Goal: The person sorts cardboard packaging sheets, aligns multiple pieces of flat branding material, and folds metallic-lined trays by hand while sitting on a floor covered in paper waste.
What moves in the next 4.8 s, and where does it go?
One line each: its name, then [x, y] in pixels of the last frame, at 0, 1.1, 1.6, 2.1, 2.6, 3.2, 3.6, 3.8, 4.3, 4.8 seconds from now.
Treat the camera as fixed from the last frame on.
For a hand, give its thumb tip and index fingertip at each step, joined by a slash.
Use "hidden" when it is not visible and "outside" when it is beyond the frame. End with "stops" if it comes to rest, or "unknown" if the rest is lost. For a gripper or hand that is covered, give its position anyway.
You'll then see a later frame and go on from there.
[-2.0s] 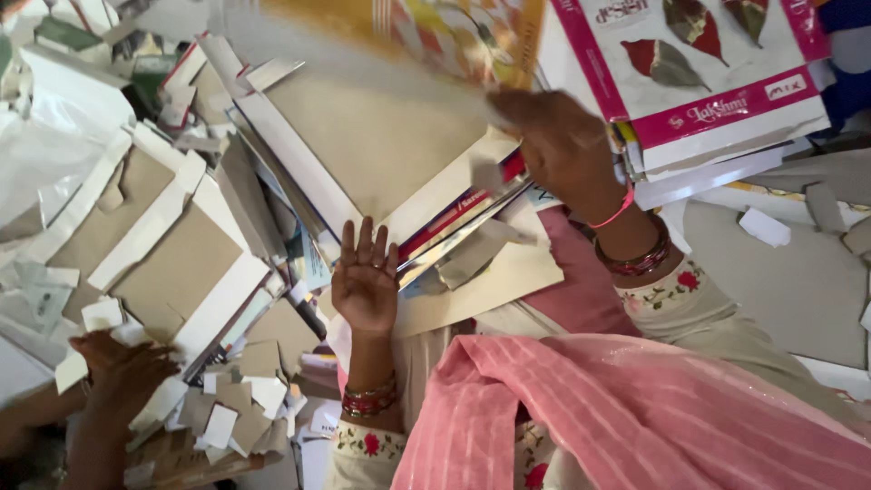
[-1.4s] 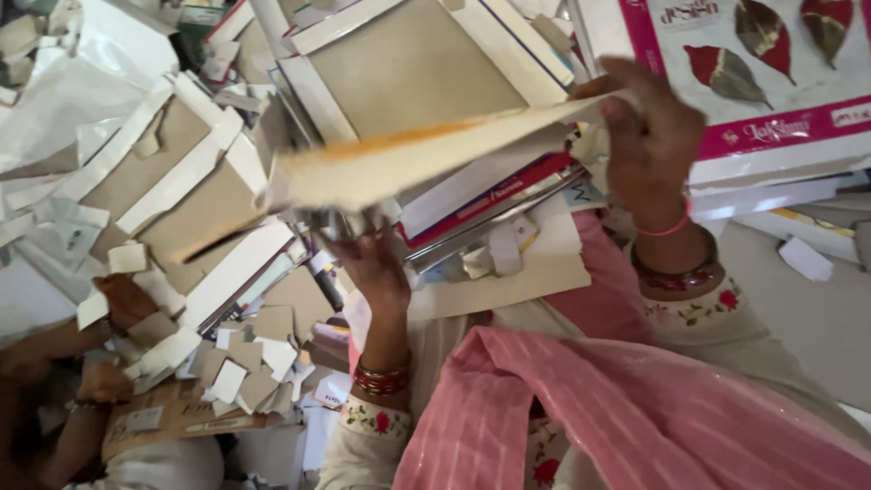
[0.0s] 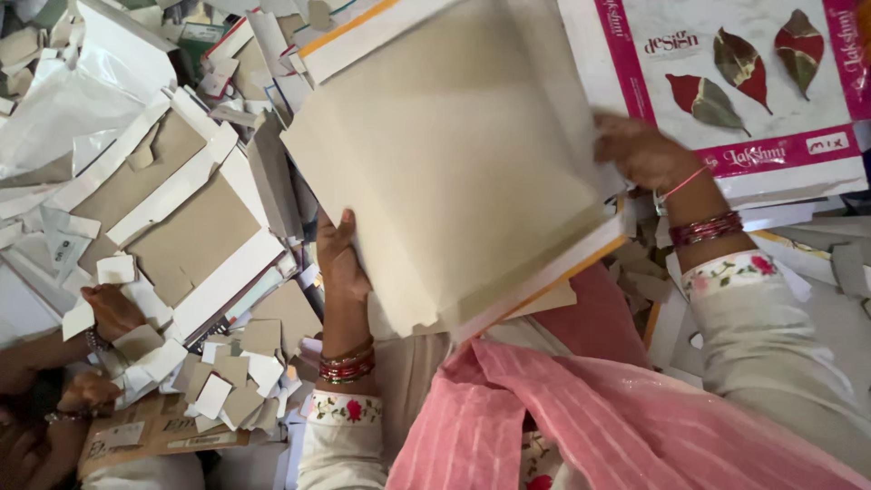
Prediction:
yellow Mithali leaf-pattern carton sheet: [456, 163] [519, 134] [450, 24] [397, 220] [388, 219] [395, 201] [432, 209] [439, 213] [448, 221] [448, 231]
left hand: [352, 210]/[344, 184] [355, 210]/[333, 187] [409, 231]/[426, 192] [248, 322]/[300, 260] [308, 308]/[307, 272] [285, 245]/[282, 223] [294, 239]/[294, 207] [315, 249]/[285, 221] [319, 225]/[323, 193] [379, 228]/[350, 213]
right hand: [602, 158]/[585, 122] [559, 100]/[553, 92] [541, 73]/[546, 68] [548, 178]/[549, 179] [547, 88]/[538, 80] [530, 91]/[495, 99] [567, 151]/[553, 124] [583, 160]/[575, 134] [588, 182]/[529, 152] [573, 184]/[540, 152]

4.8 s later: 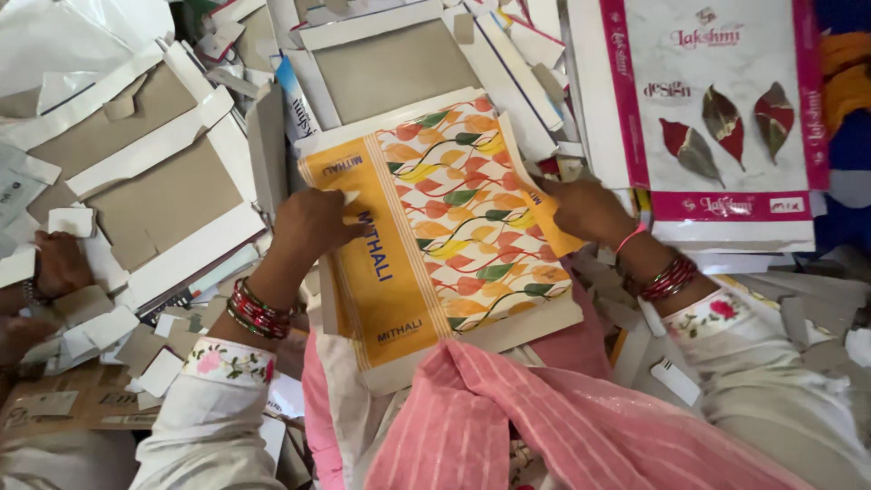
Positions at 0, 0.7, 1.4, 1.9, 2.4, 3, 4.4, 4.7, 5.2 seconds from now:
yellow Mithali leaf-pattern carton sheet: [438, 238] [439, 225] [430, 210] [610, 95] [727, 100] [666, 121] stops
left hand: [367, 224]/[339, 204] [444, 190]/[409, 149] [437, 182]/[414, 138] [362, 149]/[354, 121] [443, 211]/[429, 173] [450, 239]/[428, 194] [434, 239]/[426, 191] [594, 276]/[611, 232] [541, 210]/[520, 171]
right hand: [562, 212]/[535, 177] [543, 205]/[519, 175] [551, 192]/[539, 161] [720, 207]/[732, 190] [708, 208]/[739, 197] [593, 187]/[629, 147] [481, 278]/[477, 240] [484, 276]/[474, 238] [487, 283]/[486, 269]

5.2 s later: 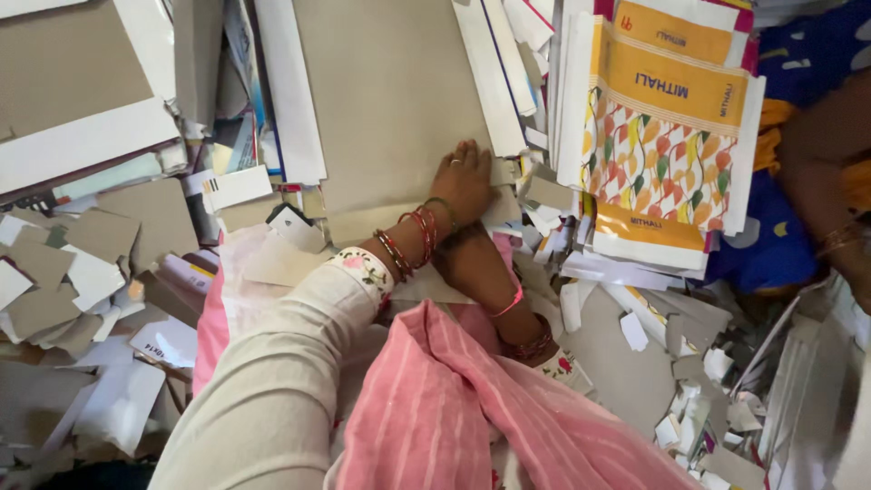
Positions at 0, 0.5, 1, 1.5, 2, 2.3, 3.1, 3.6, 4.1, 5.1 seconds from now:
blue and white Lakshmi carton sheet: [395, 95] [395, 95] [415, 109] [423, 152] [414, 142] [432, 150] [482, 168] [527, 198] [534, 199] [599, 252]
left hand: [495, 194]/[483, 150] [506, 221]/[509, 205] [379, 132]/[356, 81] [342, 156]/[344, 100] [342, 149]/[356, 122] [314, 174]/[333, 127] [369, 211]/[369, 156] [457, 352]/[475, 341] [432, 183]/[391, 98] [449, 224]/[419, 194]
right hand: [434, 254]/[435, 240] [433, 244]/[431, 209] [498, 237]/[486, 220] [505, 230]/[505, 207] [524, 207]/[530, 167] [567, 203]/[573, 181] [621, 166]/[629, 144] [675, 116]/[668, 110] [670, 113]/[666, 106] [452, 150]/[431, 146]

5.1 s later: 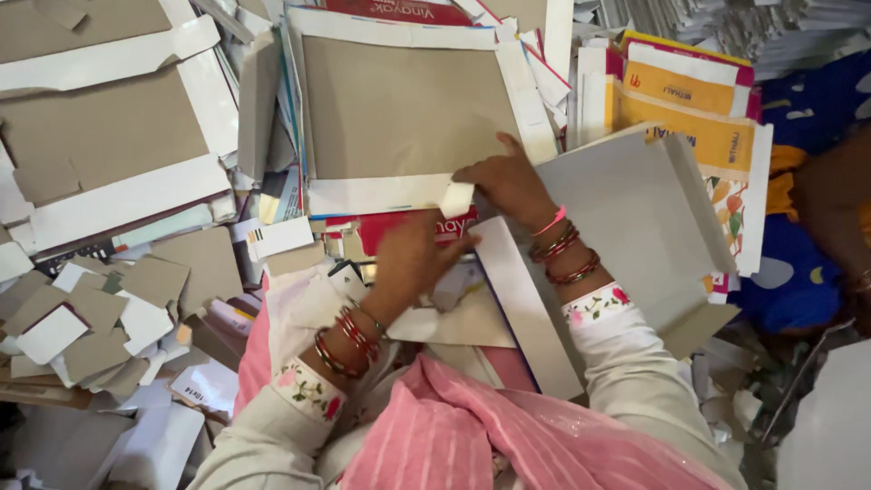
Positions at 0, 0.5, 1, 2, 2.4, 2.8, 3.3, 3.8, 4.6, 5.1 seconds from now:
blue and white Lakshmi carton sheet: [619, 259] [619, 259] [619, 259] [619, 259] [604, 264] [586, 258] [587, 263] [568, 251] [564, 244] [579, 225]
small white cardboard tab: [457, 199] [442, 169] [344, 112] stops
small grey-white cardboard corner scrap: hidden hidden hidden hidden hidden hidden hidden [556, 365] [534, 341] [719, 385]
left hand: [477, 249]/[449, 223] [448, 193]/[428, 160] [495, 221]/[436, 145] [484, 244]/[473, 199] [479, 226]/[485, 206] [460, 208]/[471, 201] [465, 223]/[468, 212] [460, 211]/[463, 201] [436, 188]/[436, 176] [435, 182]/[435, 168]
right hand: [478, 182]/[459, 179] [446, 200]/[465, 197] [483, 174]/[500, 176] [487, 161]/[494, 159] [501, 192]/[524, 151] [471, 283]/[486, 232] [480, 247]/[507, 205] [544, 270]/[535, 266] [523, 370]/[525, 308] [710, 395]/[735, 378]

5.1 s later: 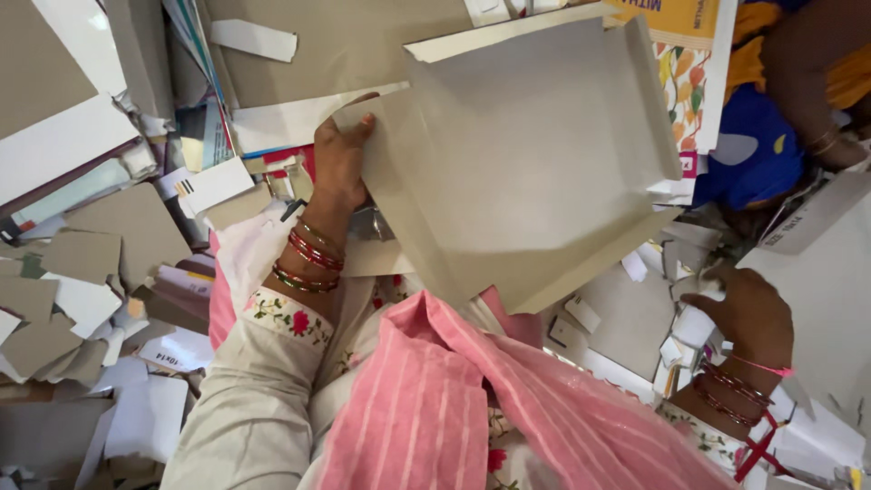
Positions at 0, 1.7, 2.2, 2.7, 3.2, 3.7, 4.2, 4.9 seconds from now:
blue and white Lakshmi carton sheet: [524, 157] outside outside [659, 15] [635, 37] [648, 55] [610, 57] [695, 18]
left hand: [373, 116]/[370, 99] outside [542, 30]/[527, 7] [543, 75]/[520, 39] [534, 86]/[520, 36] [527, 88]/[522, 36] [520, 127]/[527, 88] [360, 113]/[333, 73]
right hand: [688, 300]/[712, 280] [815, 122]/[817, 97] [725, 149]/[717, 124] [711, 185]/[694, 173] [681, 171]/[666, 148] [642, 197]/[656, 149] [530, 99]/[515, 75] [355, 120]/[338, 65]

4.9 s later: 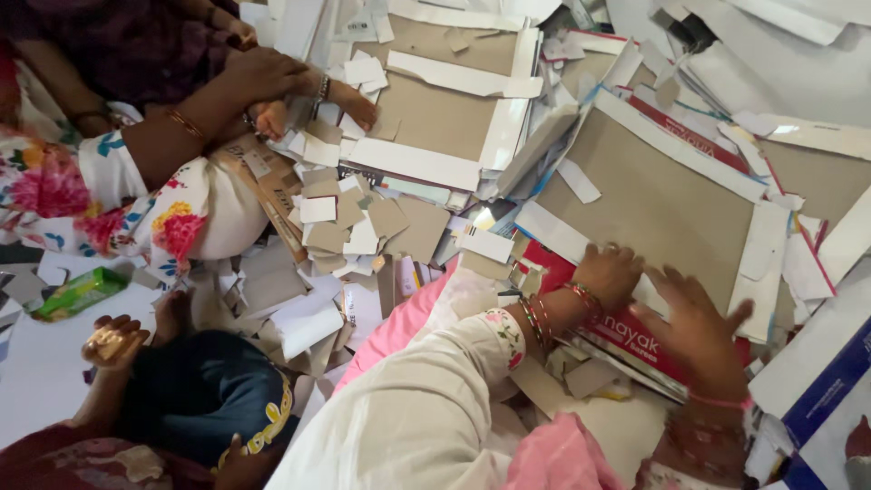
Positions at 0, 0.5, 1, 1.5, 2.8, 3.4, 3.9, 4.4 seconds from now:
brown carton sheet with white flaps and light blue edges: [651, 211] [672, 225] [775, 219] [751, 235] [686, 159] [673, 162] [703, 221] [709, 244]
left hand: [631, 301]/[636, 265] [625, 302]/[630, 269] [701, 250]/[705, 230] [635, 232]/[634, 244] [695, 285]/[675, 232] [614, 243]/[616, 231] [604, 211]/[614, 209] [639, 207]/[644, 205]
right hand: [635, 307]/[655, 268] [632, 324]/[647, 275] [761, 308]/[764, 304] [812, 350]/[802, 341] [662, 326]/[674, 334] [764, 359]/[793, 343] [789, 360]/outside [750, 374]/[788, 361]

